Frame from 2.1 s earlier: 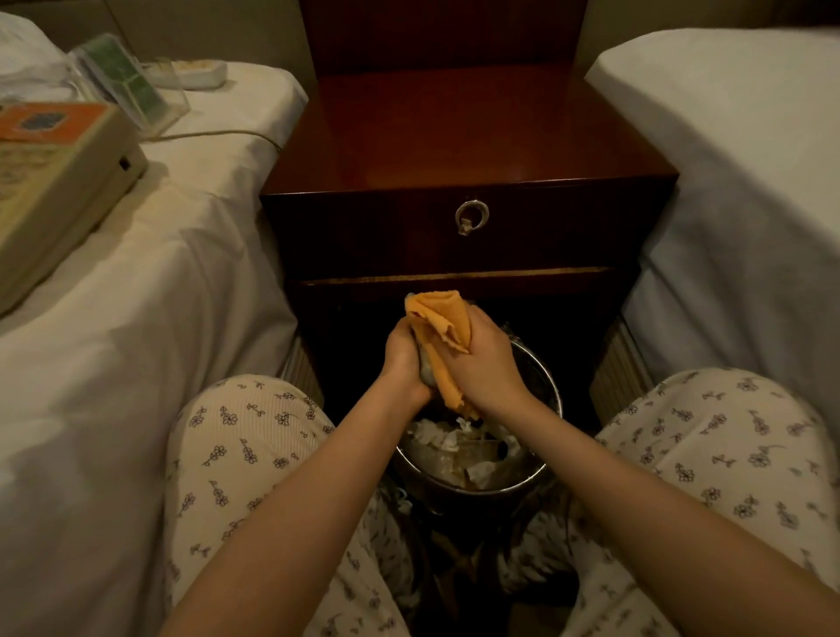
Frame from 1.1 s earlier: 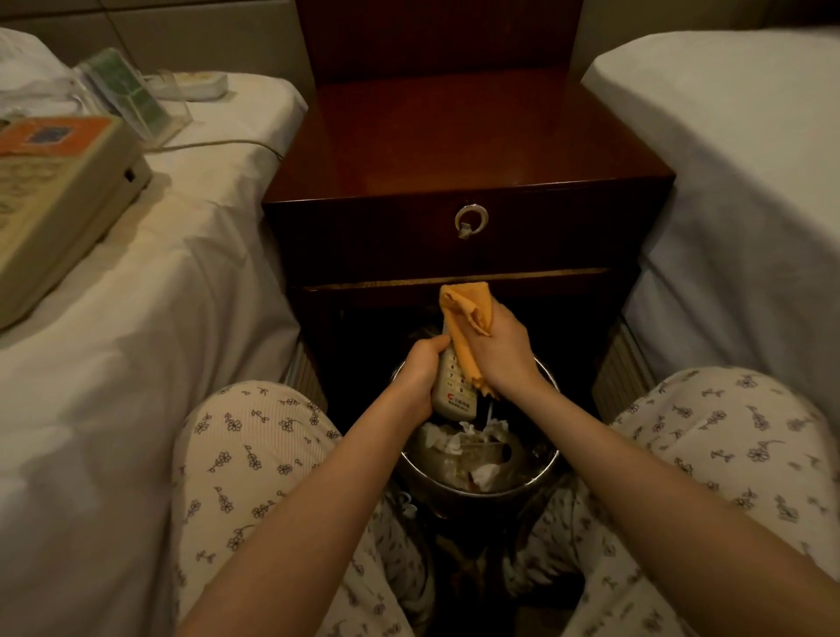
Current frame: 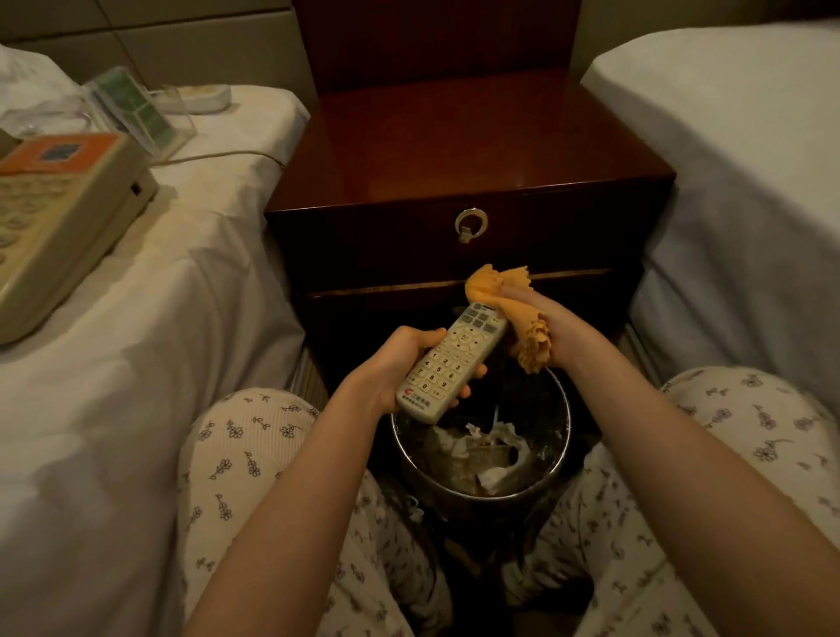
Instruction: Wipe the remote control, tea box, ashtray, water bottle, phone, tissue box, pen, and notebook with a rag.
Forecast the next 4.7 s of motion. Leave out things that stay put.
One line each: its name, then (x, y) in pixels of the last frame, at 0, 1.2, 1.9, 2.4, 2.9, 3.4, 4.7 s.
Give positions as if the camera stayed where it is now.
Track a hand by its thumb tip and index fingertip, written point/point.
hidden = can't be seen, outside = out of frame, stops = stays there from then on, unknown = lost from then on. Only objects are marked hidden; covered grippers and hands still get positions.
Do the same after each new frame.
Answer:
orange rag: (512, 305) (430, 342) (462, 344) (459, 337) (476, 335) (465, 326) (456, 313)
gray remote control: (451, 361) (406, 327) (423, 343) (428, 349) (434, 344) (434, 346) (452, 405)
left hand: (444, 330)/(478, 345) (410, 299)/(446, 327) (415, 304)/(440, 320) (432, 303)/(456, 316) (416, 309)/(449, 319) (406, 310)/(450, 321) (463, 337)/(478, 355)
right hand: (490, 290)/(484, 302) (413, 339)/(410, 332) (451, 329)/(445, 324) (443, 323)/(444, 313) (454, 322)/(446, 326) (450, 327)/(452, 337) (445, 319)/(452, 321)

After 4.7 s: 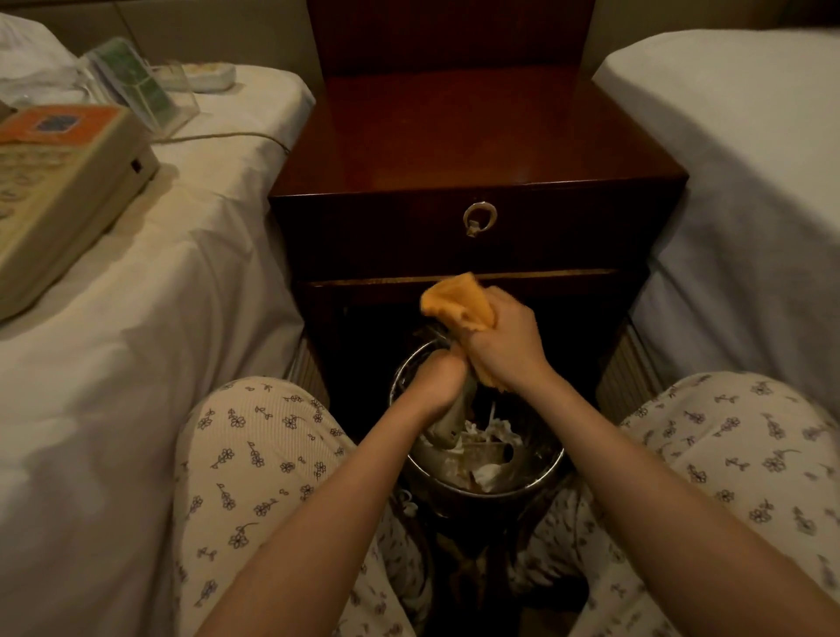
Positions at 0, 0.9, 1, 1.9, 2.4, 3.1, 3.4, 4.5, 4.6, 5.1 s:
orange rag: (461, 309) (510, 314) (512, 317) (450, 343) (473, 388) (474, 342) (453, 295) (263, 29) (261, 45) (250, 100)
gray remote control: (453, 401) (470, 373) (469, 372) (421, 327) (419, 347) (415, 328) (363, 261) (169, 26) (170, 42) (188, 102)
left hand: (467, 333)/(480, 352) (477, 312)/(494, 329) (472, 310)/(490, 325) (426, 308)/(461, 332) (428, 300)/(403, 311) (434, 284)/(402, 284) (359, 204)/(308, 224) outside/(77, 8) outside/(74, 25) (98, 25)/(98, 102)
right hand: (449, 314)/(456, 316) (501, 298)/(489, 313) (503, 300)/(489, 314) (439, 344)/(434, 326) (449, 374)/(437, 385) (461, 328)/(447, 336) (440, 276)/(425, 283) outside/(246, 30) (235, 14)/(241, 43) (228, 74)/(239, 103)

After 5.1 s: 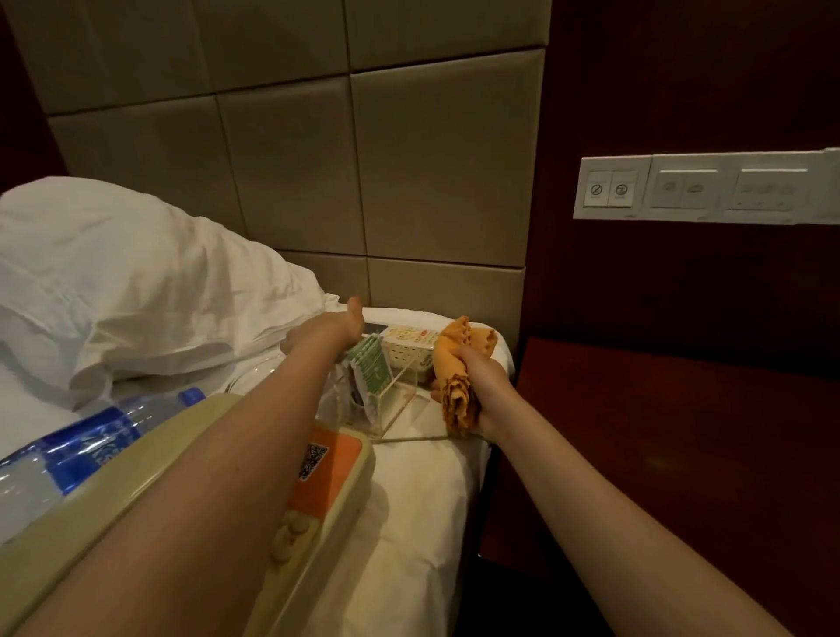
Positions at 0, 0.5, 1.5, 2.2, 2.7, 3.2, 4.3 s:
orange rag: (458, 369) (472, 384) outside outside outside outside outside
gray remote control: (398, 352) (385, 367) stops
clear tea box with green packets: (379, 385) (377, 399) outside outside outside outside outside
left hand: (356, 296)/(327, 341) (415, 394)/(372, 365) outside outside outside outside outside
right hand: (448, 350)/(445, 365) (465, 365)/(457, 380) outside outside outside outside outside

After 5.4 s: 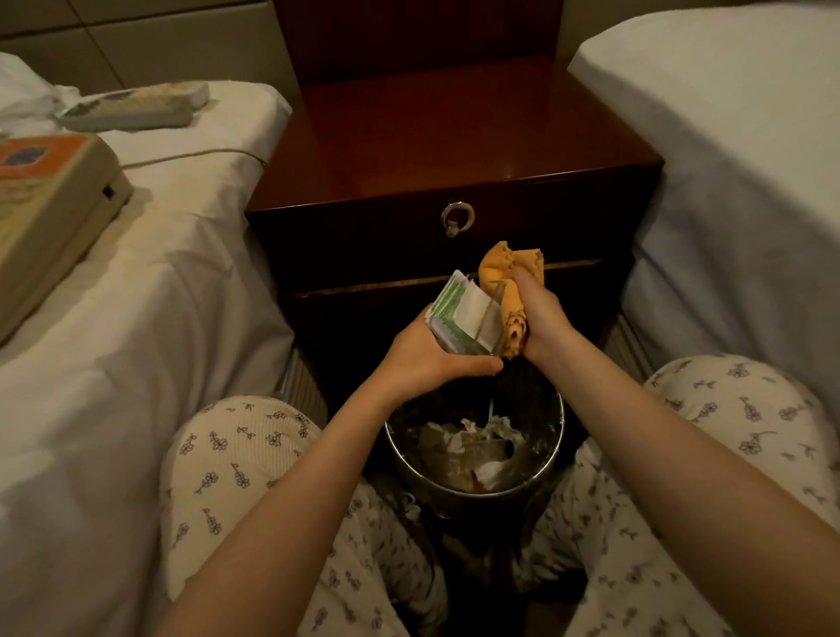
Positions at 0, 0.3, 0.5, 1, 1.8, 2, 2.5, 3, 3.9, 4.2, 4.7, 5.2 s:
orange rag: (508, 289) (509, 280) (493, 279) (497, 298) (483, 357) (493, 322) (460, 358) (468, 319) (329, 180) (273, 142) (217, 99) (184, 126)
clear tea box with green packets: (467, 318) (454, 312) (443, 305) (436, 296) (447, 299) (431, 305) (425, 311) (403, 306) (258, 178) (212, 136) (93, 48) (102, 108)
left hand: (503, 365)/(474, 313) (495, 348)/(468, 309) (483, 329)/(458, 301) (449, 300)/(444, 300) (463, 336)/(457, 300) (446, 339)/(437, 291) (427, 354)/(427, 288) (410, 318)/(425, 261) (198, 149)/(187, 99) (213, 80)/(155, 73) (113, 42)/(54, 34) (132, 108)/(54, 86)
right hand: (499, 270)/(487, 280) (494, 268)/(503, 261) (472, 272)/(473, 266) (487, 290)/(479, 286) (455, 311)/(443, 331) (465, 298)/(480, 307) (429, 312)/(425, 332) (432, 265)/(405, 286) (284, 141)/(257, 155) (235, 96)/(200, 98) (178, 47)/(181, 84) (150, 96)/(153, 127)

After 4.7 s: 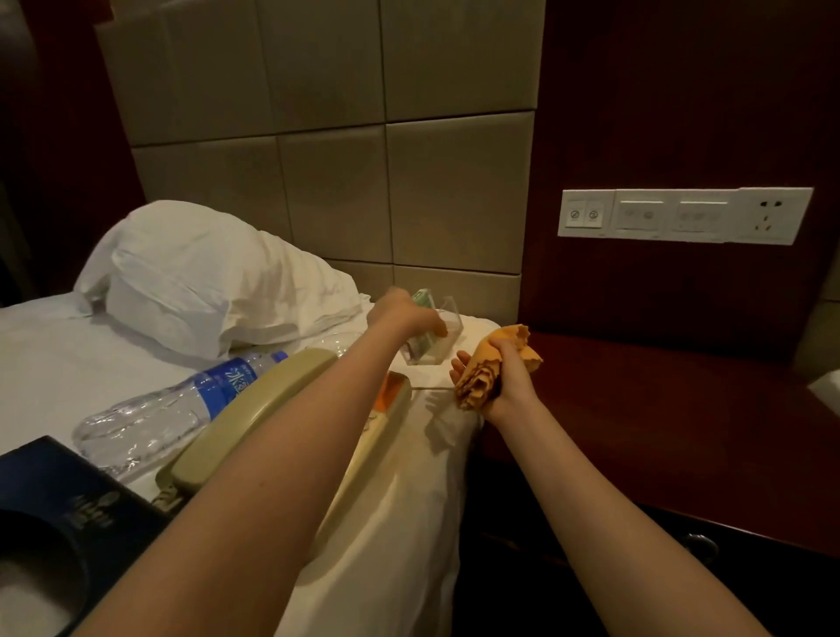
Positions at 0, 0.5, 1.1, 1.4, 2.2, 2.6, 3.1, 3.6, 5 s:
orange rag: (490, 366) (449, 365) (451, 363) (463, 351) (605, 372) (700, 474) (669, 612) outside outside
clear tea box with green packets: (432, 327) (405, 344) (414, 352) stops
round glass ashtray: (337, 345) (337, 345) (327, 344) (323, 313) (549, 352) (630, 457) outside outside outside
left hand: (446, 328)/(409, 309) (424, 349)/(382, 321) (355, 341)/(361, 331) (350, 319)/(360, 305) (521, 385)/(552, 375) (604, 437)/(607, 422) (623, 556)/(719, 628) (617, 632)/outside outside
right hand: (483, 336)/(466, 346) (439, 344)/(426, 357) (435, 336)/(429, 350) (449, 332)/(439, 345) (570, 358)/(590, 367) (652, 460)/(660, 464) (641, 629)/(680, 571) outside outside

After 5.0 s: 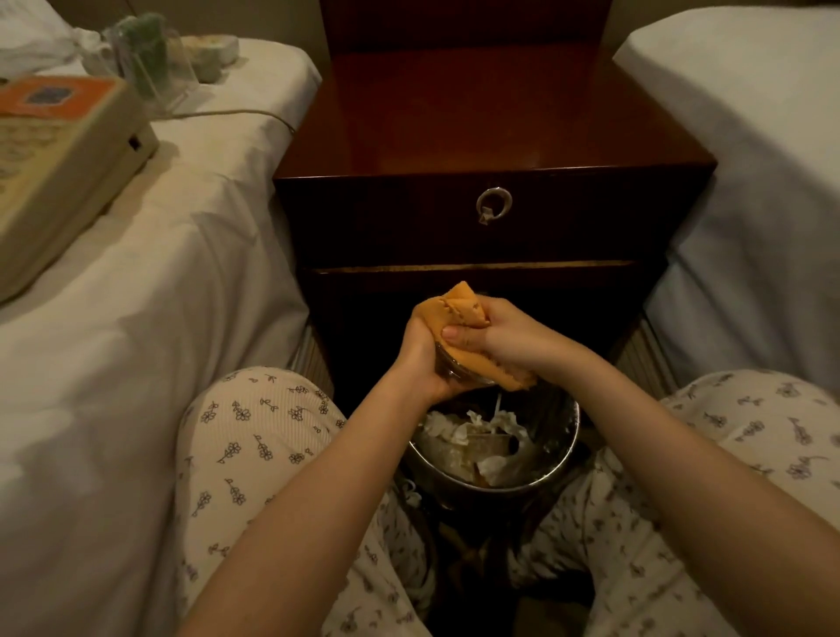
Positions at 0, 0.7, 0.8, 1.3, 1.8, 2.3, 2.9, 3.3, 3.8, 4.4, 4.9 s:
orange rag: (462, 328) (503, 284) (505, 285) (493, 254) (455, 285) (427, 310) (466, 335) (503, 330) (471, 293) (502, 310) (474, 353)
round glass ashtray: (462, 347) (467, 306) (462, 306) (464, 311) (476, 353) (453, 354) (430, 316) (447, 324) (476, 360) (467, 344) (433, 333)
left hand: (446, 303)/(486, 321) (415, 291)/(473, 307) (420, 284)/(480, 294) (409, 266)/(484, 273) (430, 292)/(502, 309) (418, 281)/(473, 308) (406, 274)/(426, 279) (419, 273)/(449, 267) (433, 289)/(500, 307) (440, 291)/(481, 298) (409, 285)/(428, 291)
right hand: (436, 327)/(428, 318) (486, 262)/(476, 261) (488, 264)/(470, 266) (497, 264)/(502, 272) (462, 296)/(458, 291) (446, 323)/(427, 293) (443, 342)/(451, 332) (485, 309)/(482, 313) (460, 303)/(456, 292) (481, 297)/(478, 299) (467, 317)/(464, 321)

